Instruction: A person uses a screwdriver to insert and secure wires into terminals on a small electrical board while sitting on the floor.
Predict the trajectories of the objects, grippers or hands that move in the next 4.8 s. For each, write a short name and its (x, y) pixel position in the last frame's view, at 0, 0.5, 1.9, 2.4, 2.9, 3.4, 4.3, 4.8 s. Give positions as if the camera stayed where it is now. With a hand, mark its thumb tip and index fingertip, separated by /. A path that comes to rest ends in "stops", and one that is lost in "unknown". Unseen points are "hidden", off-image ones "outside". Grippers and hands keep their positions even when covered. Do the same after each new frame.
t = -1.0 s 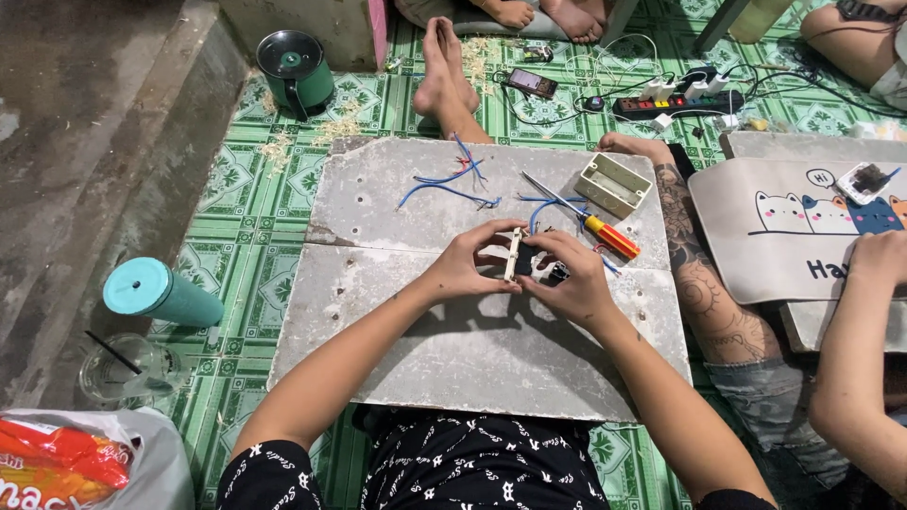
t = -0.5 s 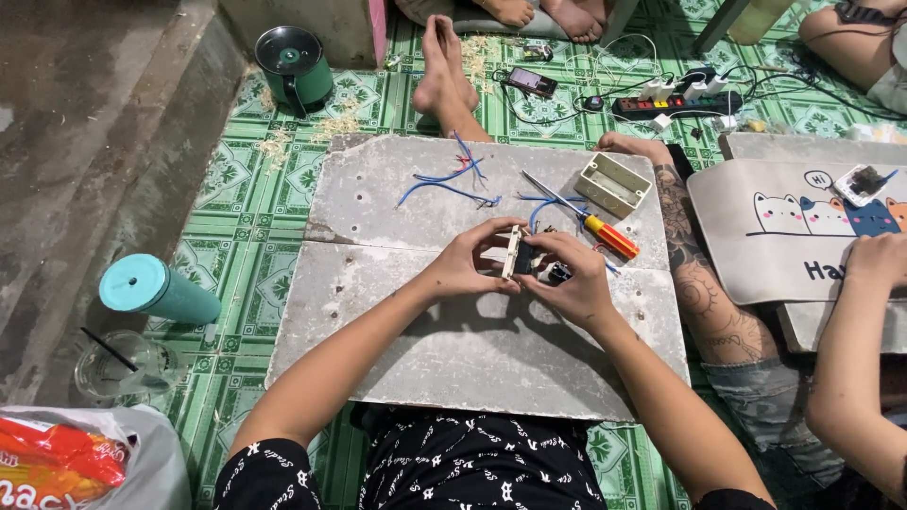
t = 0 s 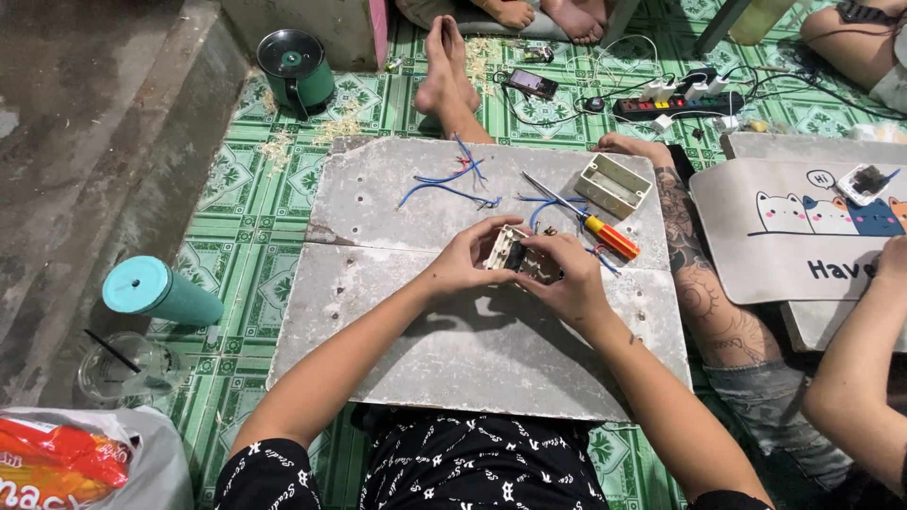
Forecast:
cream switch plate with black module: (516, 254) (510, 248) (470, 230) (474, 232) (476, 234) (483, 244) (486, 254) (486, 256)
left hand: (517, 280)/(522, 219) (505, 252)/(509, 217) (451, 224)/(464, 203) (456, 228)/(467, 211) (458, 232)/(468, 214) (466, 241)/(477, 224) (471, 256)/(477, 236) (468, 262)/(477, 237)
right hand: (511, 272)/(523, 240) (521, 257)/(522, 229) (517, 283)/(519, 278) (523, 270)/(524, 262) (520, 283)/(519, 274) (514, 280)/(514, 272) (521, 292)/(521, 287) (535, 271)/(539, 267)

